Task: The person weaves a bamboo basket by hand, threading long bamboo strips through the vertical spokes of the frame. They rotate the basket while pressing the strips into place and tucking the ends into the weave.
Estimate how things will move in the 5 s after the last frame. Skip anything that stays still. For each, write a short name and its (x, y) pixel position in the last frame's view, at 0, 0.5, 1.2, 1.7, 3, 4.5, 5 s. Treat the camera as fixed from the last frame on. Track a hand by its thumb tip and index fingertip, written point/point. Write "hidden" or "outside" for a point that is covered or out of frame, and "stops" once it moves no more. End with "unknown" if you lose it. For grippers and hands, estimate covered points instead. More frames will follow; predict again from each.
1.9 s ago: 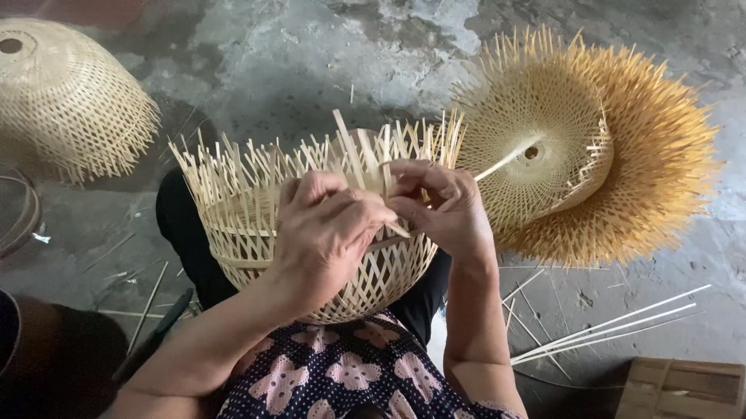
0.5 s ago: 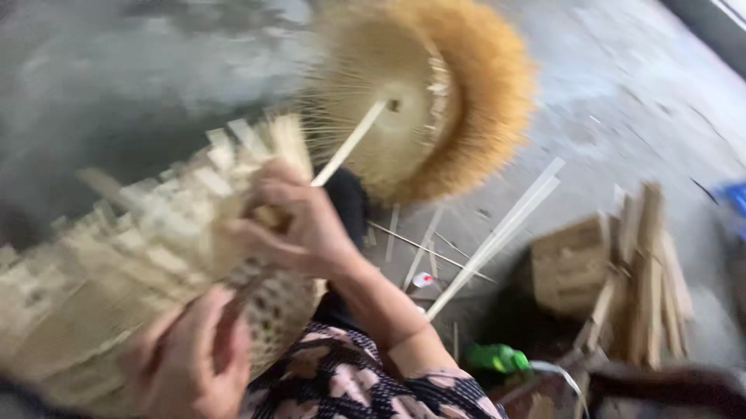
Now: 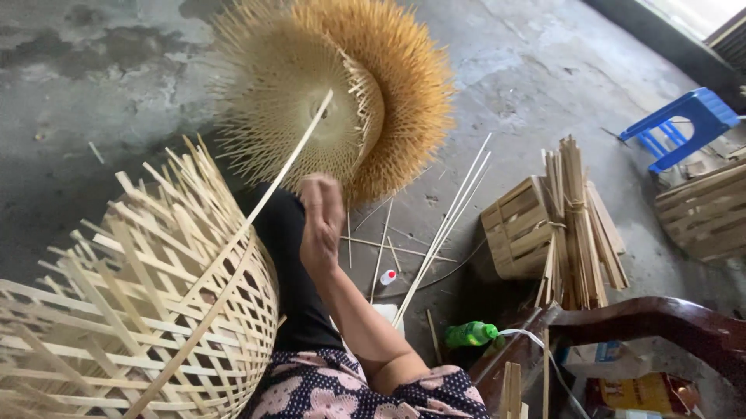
unfinished woven bamboo basket: (140, 308) (154, 301) (136, 334) (82, 388) (72, 407) (104, 367) (91, 376)
long thin bamboo strip: (268, 196) (276, 192) (293, 185) (279, 205) (289, 243) (207, 230) (194, 223)
right hand: (309, 194)/(303, 191) (260, 206)/(240, 186) (269, 217)/(265, 213) (209, 248)/(198, 242) (128, 355)/(120, 333) (197, 261)/(215, 245) (198, 274)/(214, 256)

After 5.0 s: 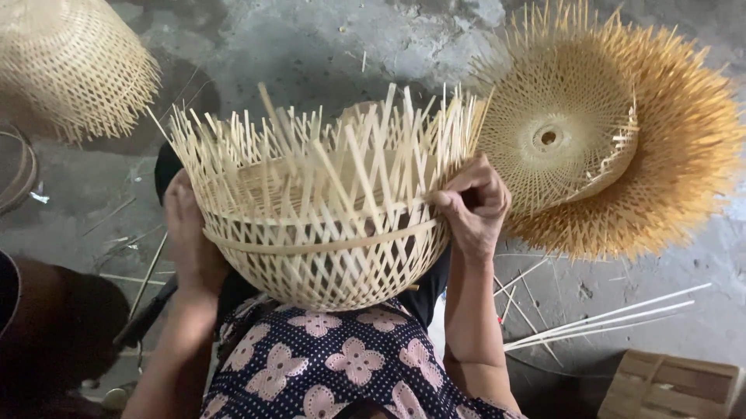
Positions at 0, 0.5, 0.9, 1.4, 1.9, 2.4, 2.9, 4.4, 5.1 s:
left hand: (184, 189)/(186, 166) (173, 199)/(174, 189) (328, 353)/(339, 249) (305, 364)/(333, 245) (305, 362)/(336, 243) (339, 367)/(309, 263) (336, 355)/(318, 257) (303, 248)/(293, 232) (304, 337)/(300, 255)
right hand: (437, 197)/(452, 192) (413, 195)/(434, 199) (410, 192)/(431, 195) (411, 193)/(432, 196) (410, 191)/(433, 193) (410, 193)/(432, 195) (408, 192)/(431, 197) (419, 196)/(437, 199) (419, 193)/(438, 195)

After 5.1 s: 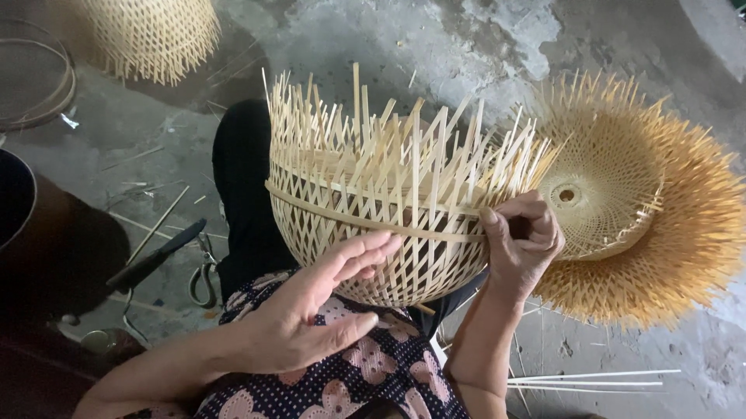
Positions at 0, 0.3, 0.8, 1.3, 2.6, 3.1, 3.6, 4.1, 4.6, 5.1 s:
long thin bamboo strip: (536, 180) (539, 178) (538, 183) (537, 184) (538, 187) (538, 188) (543, 192) (599, 233) (632, 248) (670, 274)
left hand: (372, 317)/(382, 239) (379, 271)/(364, 273) (377, 254)/(366, 258) (385, 195)/(379, 162) (426, 189)/(422, 152) (439, 202)/(429, 189) (457, 209)/(455, 194) (444, 228)/(462, 204) (456, 228)/(460, 217) (455, 232)/(464, 219)
right hand: (486, 211)/(499, 218) (483, 210)/(498, 216) (483, 211)/(498, 218) (482, 212)/(499, 219) (481, 212)/(497, 220) (479, 214)/(495, 223) (477, 215)/(493, 222) (504, 228)/(512, 236) (491, 210)/(510, 190) (478, 222)/(496, 208)

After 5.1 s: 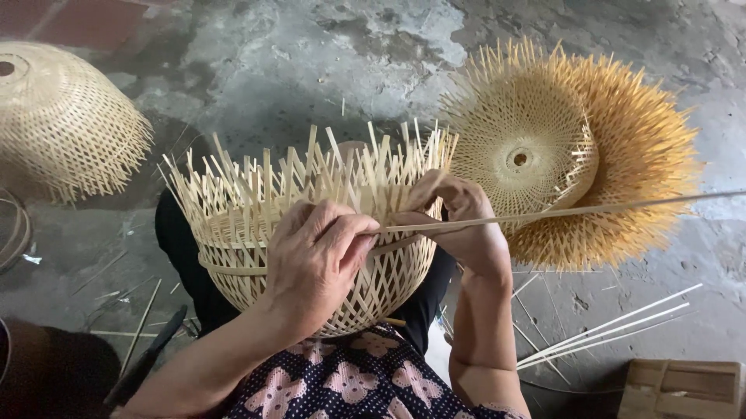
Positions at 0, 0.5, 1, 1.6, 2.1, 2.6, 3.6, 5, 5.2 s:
long thin bamboo strip: (559, 212) (552, 226) (554, 256) (548, 225) (518, 185) (490, 179) (439, 187) (431, 190) (432, 190)
left hand: (373, 239)/(368, 227) (376, 240)/(367, 231) (379, 244)/(365, 234) (376, 237)/(362, 231) (361, 242)/(370, 222) (371, 226)/(359, 224) (385, 213)/(373, 193) (333, 279)/(299, 234) (328, 278)/(301, 229)
right hand: (392, 222)/(403, 204) (384, 225)/(389, 202) (369, 225)/(373, 204) (416, 185)/(424, 190) (389, 243)/(402, 232) (431, 200)/(434, 197) (410, 219)/(418, 215) (374, 220)/(385, 214) (373, 220)/(386, 215)

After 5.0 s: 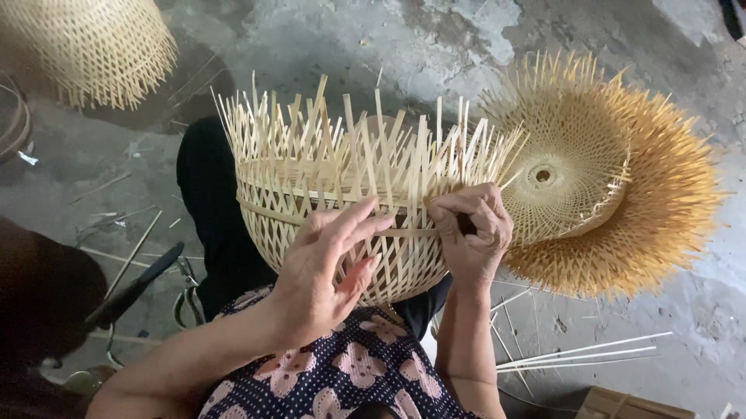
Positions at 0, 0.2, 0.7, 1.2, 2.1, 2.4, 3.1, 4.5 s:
left hand: (378, 257)/(366, 203) (373, 254)/(368, 199) (424, 207)/(402, 192) (408, 195)/(390, 207) (322, 188)/(309, 180) (330, 207)/(309, 213) (342, 194)/(329, 170) (384, 198)/(375, 192)
right hand: (426, 206)/(438, 202) (427, 205)/(440, 203) (441, 207)/(450, 207) (435, 209)/(445, 207) (434, 209)/(449, 208) (441, 208)/(451, 209) (440, 212)/(450, 213) (431, 215)/(446, 213)

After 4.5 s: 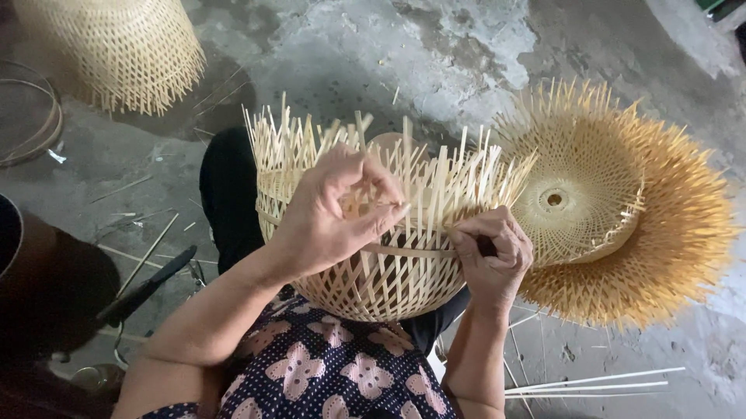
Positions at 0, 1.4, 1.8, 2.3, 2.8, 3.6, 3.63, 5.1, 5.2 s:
long thin bamboo strip: (501, 212) (510, 212) (549, 228) (600, 257) (610, 256) (617, 274) (615, 279) (612, 292) (596, 271)
left hand: (404, 208)/(395, 202) (432, 222)/(427, 209) (423, 238)/(434, 220) (437, 238)/(438, 223) (436, 233)/(437, 223) (433, 229)/(437, 222) (434, 229)/(437, 222) (437, 242)/(436, 228) (438, 242)/(436, 228)
right hand: (446, 228)/(460, 227) (448, 229)/(457, 226) (482, 244)/(483, 246) (464, 223)/(481, 201) (463, 233)/(480, 206) (455, 234)/(465, 211) (457, 234)/(468, 210) (442, 232)/(452, 224) (458, 237)/(462, 228)

